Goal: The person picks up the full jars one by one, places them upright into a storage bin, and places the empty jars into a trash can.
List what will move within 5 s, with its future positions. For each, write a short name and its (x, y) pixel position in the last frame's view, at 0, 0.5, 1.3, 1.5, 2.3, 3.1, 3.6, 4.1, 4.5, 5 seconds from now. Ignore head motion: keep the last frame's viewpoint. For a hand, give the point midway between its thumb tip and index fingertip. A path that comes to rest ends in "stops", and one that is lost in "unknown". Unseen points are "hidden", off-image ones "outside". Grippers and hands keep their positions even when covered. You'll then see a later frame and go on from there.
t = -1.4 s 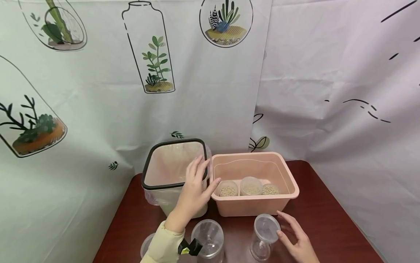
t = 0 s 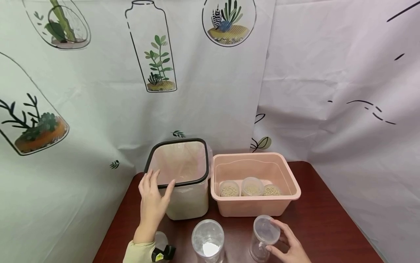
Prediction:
tall narrow clear plastic jar: (264, 238) (264, 237) (274, 213) (277, 201) (248, 160) (205, 149) (187, 158) (177, 166) (189, 176) (189, 176)
right hand: (268, 236) (268, 235) (288, 212) (293, 200) (262, 160) (213, 148) (187, 157) (176, 166) (179, 165) (186, 163)

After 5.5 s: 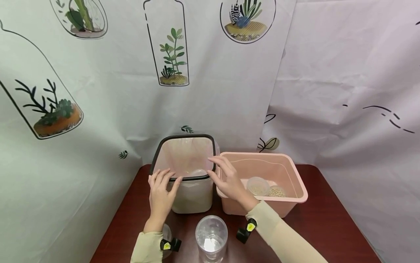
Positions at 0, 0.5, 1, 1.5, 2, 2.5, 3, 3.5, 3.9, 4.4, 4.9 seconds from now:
large wide clear plastic jar: (212, 239) (212, 239) (212, 239) (212, 239) (212, 237) (212, 238) (212, 235) (214, 226) (217, 214) (220, 191) (218, 177)
right hand: (206, 167) (216, 180) (215, 201) (212, 220) (211, 240) (212, 245) (212, 242) (215, 230) (219, 216) (227, 193) (230, 177)

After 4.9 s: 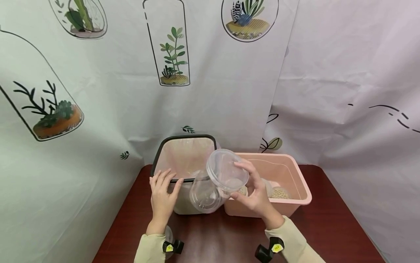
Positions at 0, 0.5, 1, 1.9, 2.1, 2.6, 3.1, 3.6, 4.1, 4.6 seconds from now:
large wide clear plastic jar: (219, 180) (214, 163) (205, 151) (191, 157) (191, 158) (190, 155) (188, 164) (191, 172) stops
left hand: (175, 180) (175, 180) (175, 180) (175, 180) (175, 180) (175, 180) (175, 180) (175, 180) (174, 178) (157, 182)
right hand: (231, 179) (224, 166) (211, 155) (190, 160) (190, 160) (189, 156) (189, 157) (192, 157) (193, 160) (182, 183)

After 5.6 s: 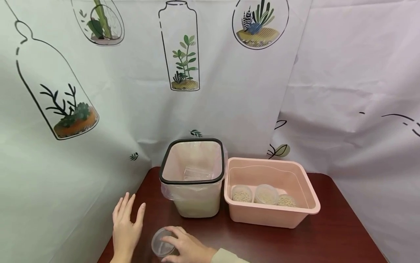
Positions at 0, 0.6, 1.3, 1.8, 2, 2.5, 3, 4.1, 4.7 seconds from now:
short clear plastic jar: (164, 243) (166, 242) (169, 234) (176, 219) (178, 213) (183, 199) (201, 173) (200, 168) hidden
left hand: (133, 203) (131, 208) (135, 206) (137, 201) (139, 198) (151, 186) (167, 181) (174, 182) (174, 181)
right hand: (157, 255) (159, 253) (164, 244) (172, 229) (174, 223) (179, 211) (196, 183) (197, 172) (203, 172)

